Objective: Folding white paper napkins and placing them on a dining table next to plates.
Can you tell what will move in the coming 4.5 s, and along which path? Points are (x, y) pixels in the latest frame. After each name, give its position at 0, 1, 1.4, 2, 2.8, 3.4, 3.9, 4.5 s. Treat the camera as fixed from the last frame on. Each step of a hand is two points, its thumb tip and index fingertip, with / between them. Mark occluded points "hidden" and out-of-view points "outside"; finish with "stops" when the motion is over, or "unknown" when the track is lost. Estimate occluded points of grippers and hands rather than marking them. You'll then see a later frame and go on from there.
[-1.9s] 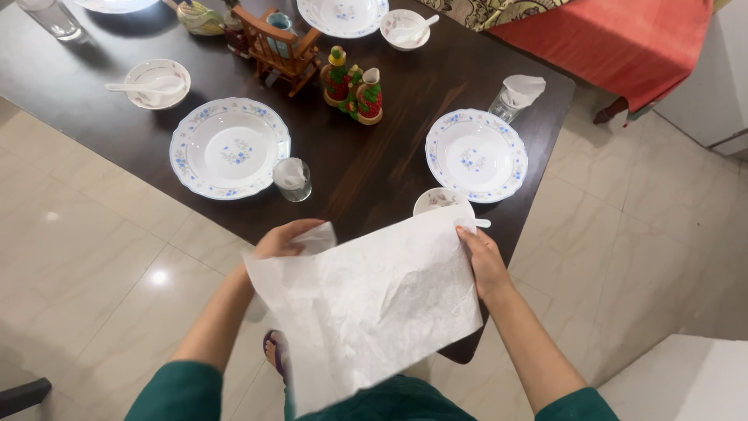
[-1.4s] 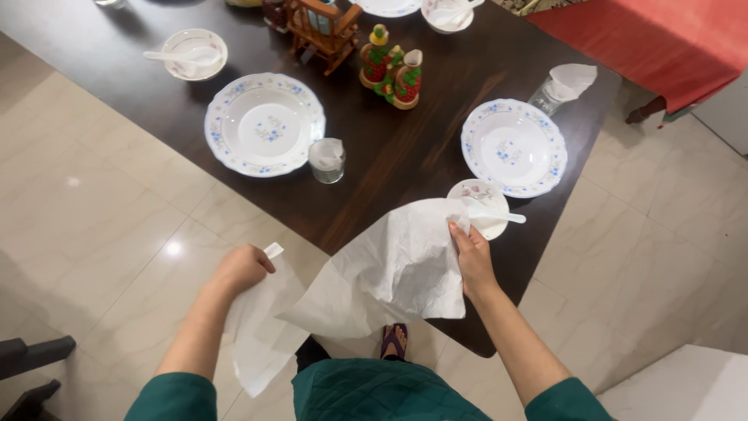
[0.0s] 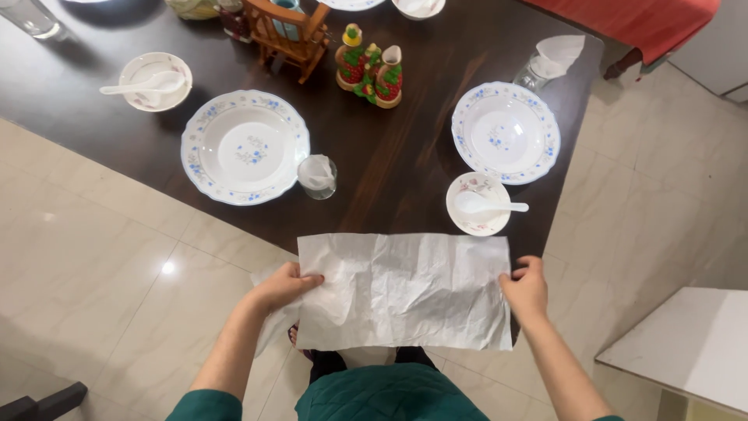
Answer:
white paper napkin: (404, 290) (348, 291) (356, 327) (445, 269) (566, 74) (487, 23) (454, 52) (466, 56)
long white paper napkin: (275, 318) (274, 283) (283, 273) (319, 308) (424, 200) (455, 171) (430, 184) (435, 200)
left hand: (322, 278)/(320, 282) (299, 242)/(294, 244) (301, 238)/(300, 243) (360, 237)/(362, 242) (474, 77)/(476, 69) (432, 54)/(428, 62) (410, 100)/(409, 111) (421, 103)/(418, 116)
right hand: (501, 277)/(507, 266) (409, 236)/(407, 230) (357, 305)/(360, 292) (542, 209)/(534, 203) outside outside outside (457, 39)/(438, 30)

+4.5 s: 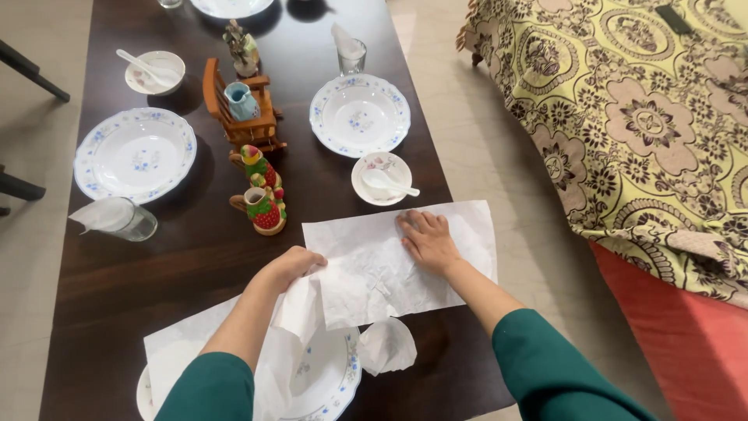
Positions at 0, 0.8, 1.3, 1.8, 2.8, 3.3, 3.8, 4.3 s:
white paper napkin: (403, 263) (450, 259) (456, 254) (437, 273) (385, 284) (382, 277) (395, 263) (433, 274)
long white paper napkin: (234, 351) (241, 368) (233, 394) (219, 379) (218, 355) (219, 359) (206, 352) (193, 340)
white paper napkin: hidden (349, 277) (332, 274) (296, 277) (282, 290) (284, 293) (272, 290) (247, 263)
left hand: (324, 264)/(319, 270) (318, 277)/(315, 285) (290, 283)/(284, 290) (257, 277)/(260, 284) (253, 260)/(254, 271) (256, 259)/(253, 275) (252, 257)/(247, 272) (232, 237)/(237, 246)
right hand: (406, 243)/(401, 222) (408, 240)/(401, 215) (409, 242)/(403, 217) (388, 246)/(388, 220) (422, 303)/(416, 297) (389, 308)/(383, 298) (414, 291)/(421, 268) (467, 271)/(472, 266)

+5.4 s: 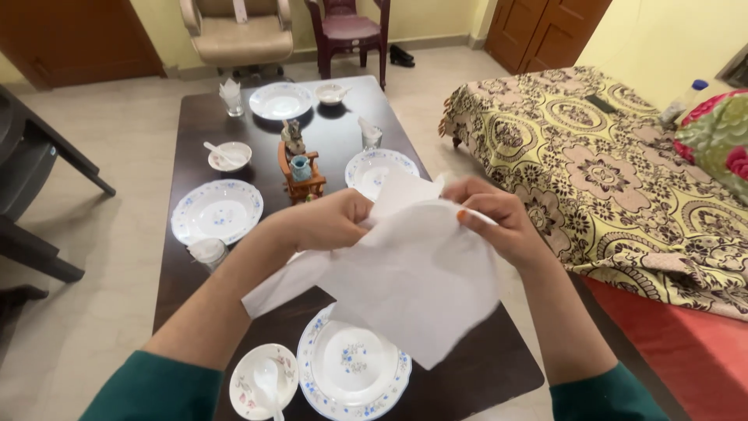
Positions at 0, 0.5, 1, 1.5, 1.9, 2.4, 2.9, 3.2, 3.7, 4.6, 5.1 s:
white paper napkin: (427, 281) (451, 274) (592, 344) (603, 379) (614, 383) (530, 364) (516, 358) (524, 354) (472, 324) (455, 328) (452, 322)
long white paper napkin: (292, 284) (342, 297) (472, 288) (516, 276) (499, 339) (491, 333) (481, 322) (470, 313) (450, 315) stops
small floral bowl with spoon: (400, 215) (400, 215) (400, 215) (400, 215) (400, 215) (400, 215) (400, 215) (400, 215) (400, 215) (399, 223) (403, 236)
left hand: (381, 238)/(375, 244) (402, 257)/(406, 255) (516, 255)/(509, 250) (560, 227)/(564, 233) (444, 277)/(439, 272) (426, 378)/(398, 330) (435, 385)/(409, 381) (434, 375)/(419, 367) (350, 307)/(352, 300) (382, 241)/(386, 240) (381, 251)/(387, 250)
right hand: (461, 218)/(455, 227) (481, 237)/(487, 203) (616, 240)/(558, 229) (582, 294)/(554, 282) (560, 313)/(558, 320) (513, 313)/(510, 318) (490, 307)/(486, 312) (488, 300)/(483, 301) (475, 283)/(472, 285) (450, 278)/(456, 275) (450, 277)/(436, 267)

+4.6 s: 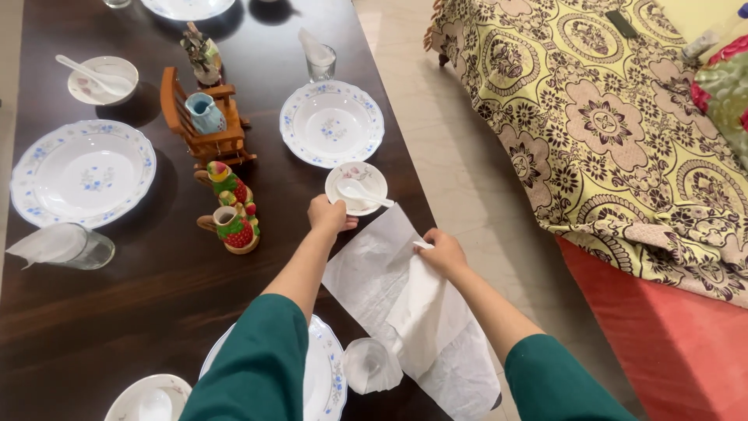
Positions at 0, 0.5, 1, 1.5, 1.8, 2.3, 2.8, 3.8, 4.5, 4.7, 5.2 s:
white paper napkin: (417, 304) (414, 299) (412, 298) (461, 280) (473, 271) (503, 285) (631, 282) (645, 209) (575, 108) (580, 89) (566, 20)
white paper napkin: hidden hidden hidden hidden hidden hidden (561, 320) (591, 265) (532, 171) (534, 147) (521, 74)
small floral bowl with spoon: (356, 188) (360, 208) (360, 232) (352, 217) (352, 217) (352, 217) (352, 217) (352, 217) (352, 217) (352, 217) hidden
left hand: (338, 204)/(344, 202) (335, 219)/(343, 217) (336, 240)/(341, 236) (381, 244)/(381, 243) (423, 307)/(435, 297) (452, 290)/(458, 296) (550, 287)/(546, 286) (604, 183)/(603, 185) (536, 95)/(541, 90) (522, 74)/(534, 68) (522, 14)/outside
right hand: (417, 248)/(424, 244) (417, 248)/(402, 235) (413, 235)/(411, 224) (521, 207)/(503, 213) (542, 220)/(521, 224) (583, 256)/(560, 262) (747, 260)/(725, 255) (688, 178)/(669, 161) (618, 88)/(609, 80) (631, 60)/(627, 57) (602, 6)/outside

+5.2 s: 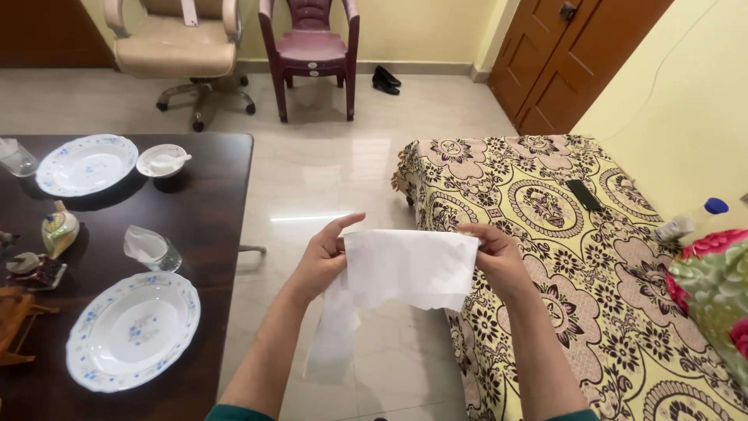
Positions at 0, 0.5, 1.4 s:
white paper napkin: (410, 268) (406, 233) (395, 216)
white paper napkin: (333, 333) (337, 303) (310, 286)
left hand: (352, 259)/(365, 220) (347, 215)/(354, 198) (330, 187)/(335, 211)
right hand: (465, 251)/(462, 225) (464, 231)/(463, 236) (455, 200)/(456, 206)

